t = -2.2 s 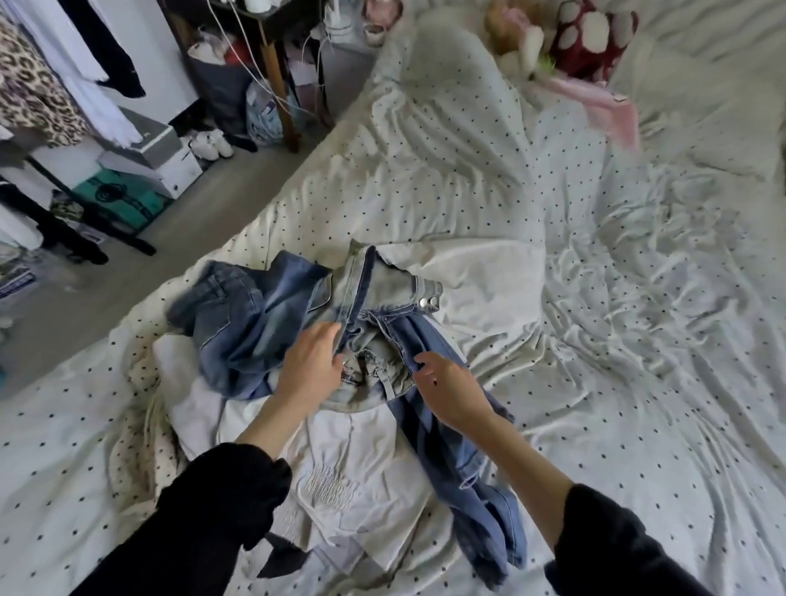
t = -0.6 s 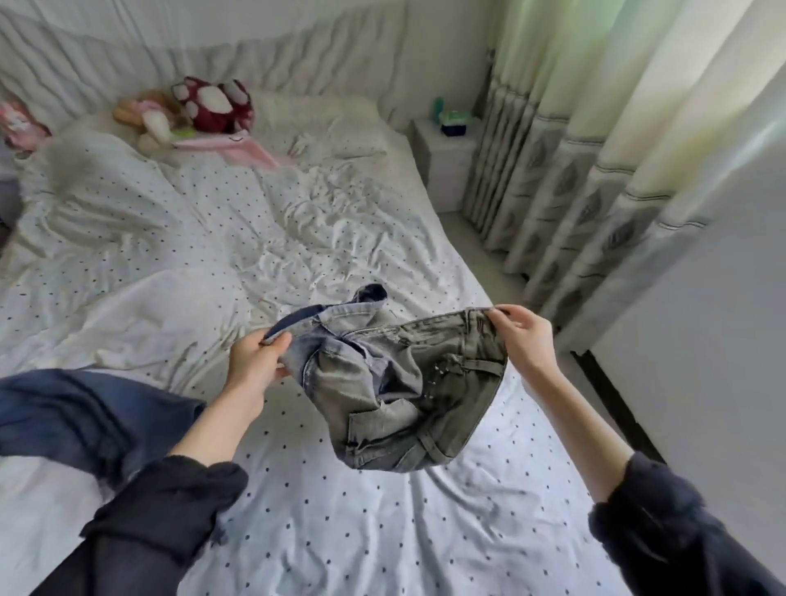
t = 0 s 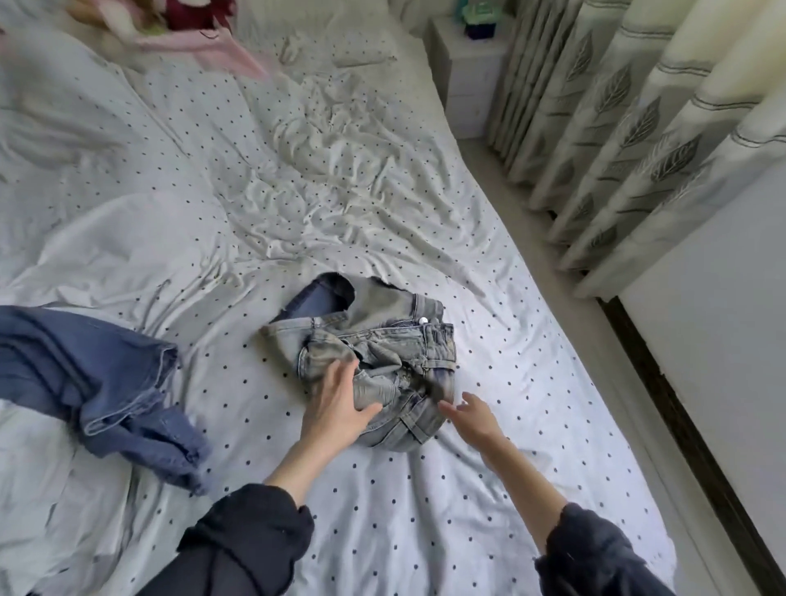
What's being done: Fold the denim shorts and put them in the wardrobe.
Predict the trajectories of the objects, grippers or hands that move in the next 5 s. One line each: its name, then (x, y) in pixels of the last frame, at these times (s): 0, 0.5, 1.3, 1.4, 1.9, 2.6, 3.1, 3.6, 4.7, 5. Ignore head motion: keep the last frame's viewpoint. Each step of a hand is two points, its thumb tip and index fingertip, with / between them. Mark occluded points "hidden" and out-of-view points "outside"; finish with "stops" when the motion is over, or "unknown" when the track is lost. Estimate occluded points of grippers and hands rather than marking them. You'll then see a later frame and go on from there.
faded grey denim shorts: (375, 359) (370, 357) (348, 391) (344, 394) (331, 404) (311, 403) (314, 401) (332, 394) (319, 401) (320, 403)
left hand: (379, 401)/(354, 354) (310, 396)/(290, 405) (286, 433)/(281, 400) (264, 458)/(263, 426) (215, 481)/(230, 466) (218, 376)/(231, 371) (291, 308)/(294, 310) (298, 346)/(304, 323) (273, 488)/(273, 495) (252, 524)/(240, 533)
right hand: (436, 403)/(461, 395) (444, 394)/(445, 401) (413, 423)/(415, 429) (403, 434)/(403, 439) (399, 441)/(401, 450) (373, 354)/(376, 373) (400, 348)/(396, 347) (409, 351)/(410, 361) (377, 443)/(377, 445) (381, 487)/(385, 499)

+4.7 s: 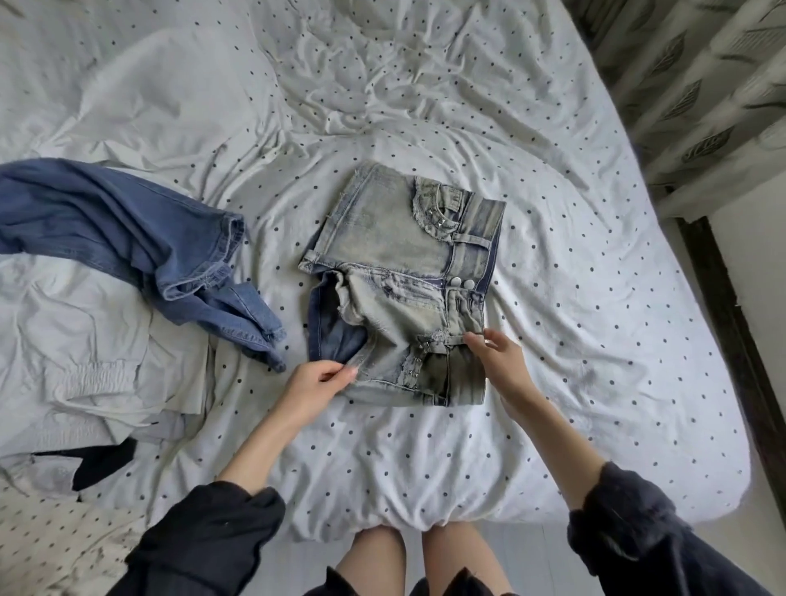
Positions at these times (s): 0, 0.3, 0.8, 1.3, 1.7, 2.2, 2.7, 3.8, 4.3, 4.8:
faded grey denim shorts: (403, 285) (400, 289) (402, 287) (421, 229) (413, 226) (411, 220) (421, 221) (465, 243) (463, 253) (469, 247)
left hand: (354, 368)/(354, 374) (331, 399)/(321, 406) (343, 364)/(337, 365) (358, 169)/(363, 175) (415, 242)/(410, 210) (348, 231)/(315, 200) (375, 221)/(371, 219) (469, 287)/(455, 234) (459, 270)/(454, 264) (454, 247)/(453, 248)
right hand: (464, 335)/(465, 337) (462, 379)/(464, 391) (473, 380)/(476, 386) (518, 188)/(514, 195) (433, 250)/(438, 223) (415, 251)/(418, 222) (409, 241)/(411, 218) (472, 239)/(465, 210) (468, 247)/(467, 221) (481, 262)/(493, 277)

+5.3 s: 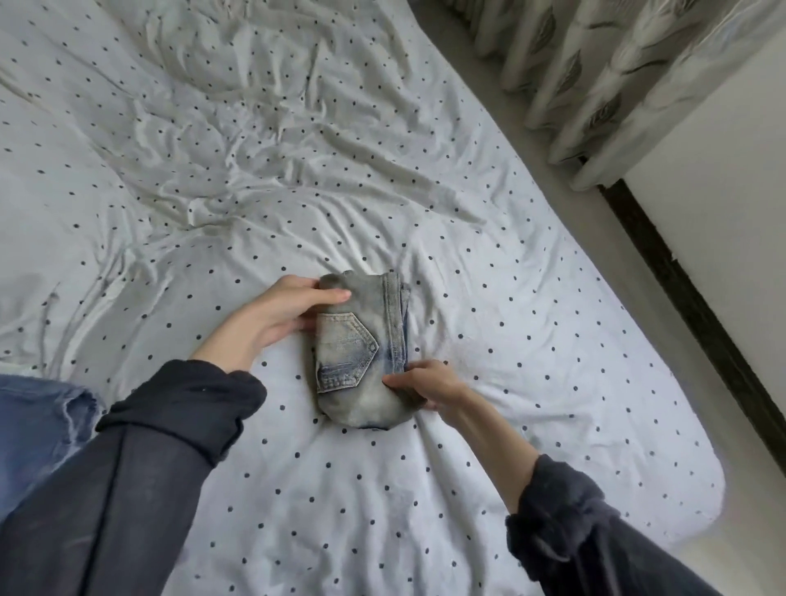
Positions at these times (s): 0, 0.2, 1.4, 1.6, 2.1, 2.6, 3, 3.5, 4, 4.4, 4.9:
faded grey denim shorts: (362, 350) (379, 370) hidden hidden hidden hidden hidden hidden hidden hidden hidden
left hand: (350, 299)/(350, 296) (352, 320)/(356, 310) unknown
right hand: (385, 382)/(398, 384) (408, 404)/(402, 392) unknown

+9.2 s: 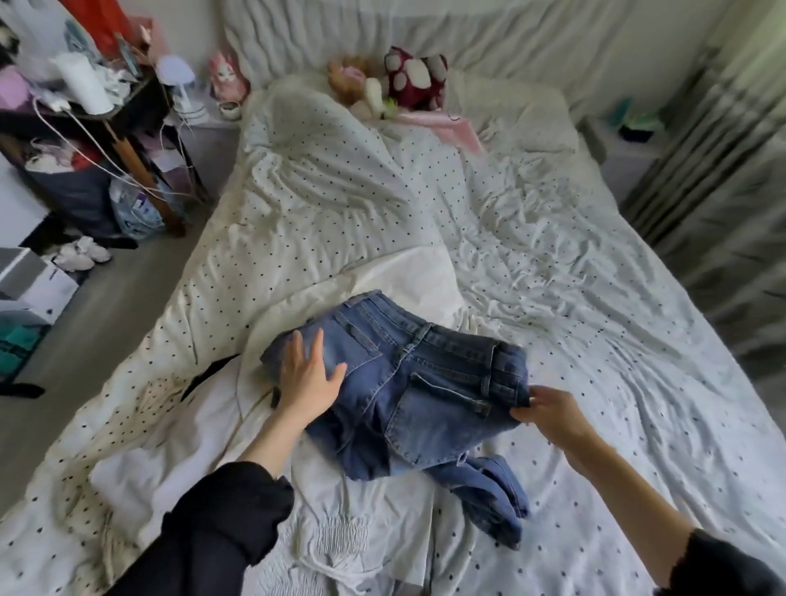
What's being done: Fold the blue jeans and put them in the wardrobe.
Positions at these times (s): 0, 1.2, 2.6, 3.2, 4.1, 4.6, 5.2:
blue jeans: (405, 393) (768, 448) outside (745, 424) (711, 415) (651, 407) (567, 418)
left hand: (341, 361)/(313, 326) outside (783, 143)/outside (712, 488)/(708, 481) (555, 439)/(535, 417) (407, 386)/(422, 368) (511, 384)/(507, 366)
right hand: (518, 418)/(512, 406) outside outside outside (651, 404)/(665, 376) (605, 427)/(593, 416) (553, 358)/(550, 367)

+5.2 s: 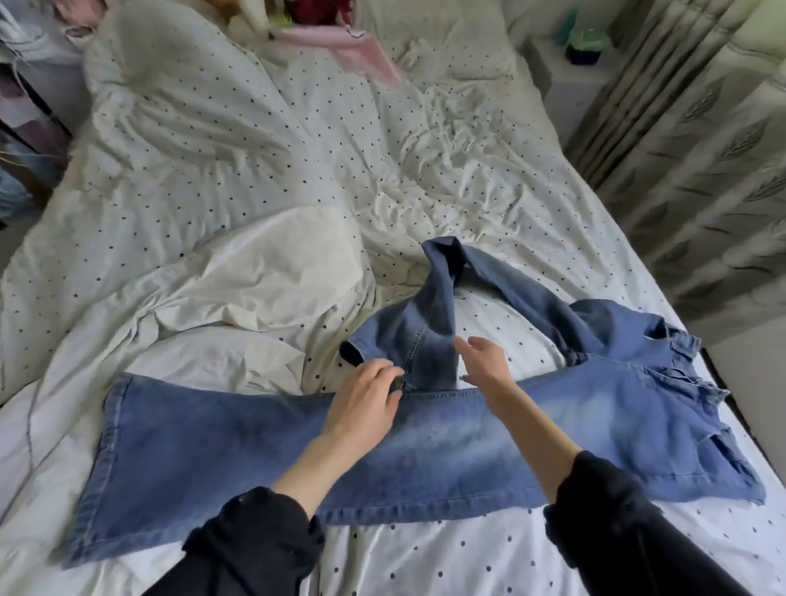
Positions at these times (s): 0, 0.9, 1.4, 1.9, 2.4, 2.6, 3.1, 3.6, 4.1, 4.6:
blue jeans: (454, 424) (494, 280) (475, 289) (484, 278) (453, 303) (440, 289) (371, 268) (367, 262) (359, 267) (382, 267)
left hand: (399, 379)/(399, 354) (212, 219)/(232, 202) (233, 269)/(230, 286) (193, 187)/(190, 188) (210, 255)/(217, 256) (208, 247)/(212, 244) (190, 230)/(183, 228) (185, 228)/(176, 229) (190, 217)/(168, 212) (186, 196)/(184, 196)
right hand: (455, 338)/(455, 347) (423, 274)/(413, 258) (434, 310)/(439, 285) (447, 280)/(445, 284) (372, 265)/(379, 249) (321, 242)/(333, 236) (296, 193)/(298, 195) (295, 186)/(300, 189) (297, 197)/(303, 172) (311, 261)/(313, 251)

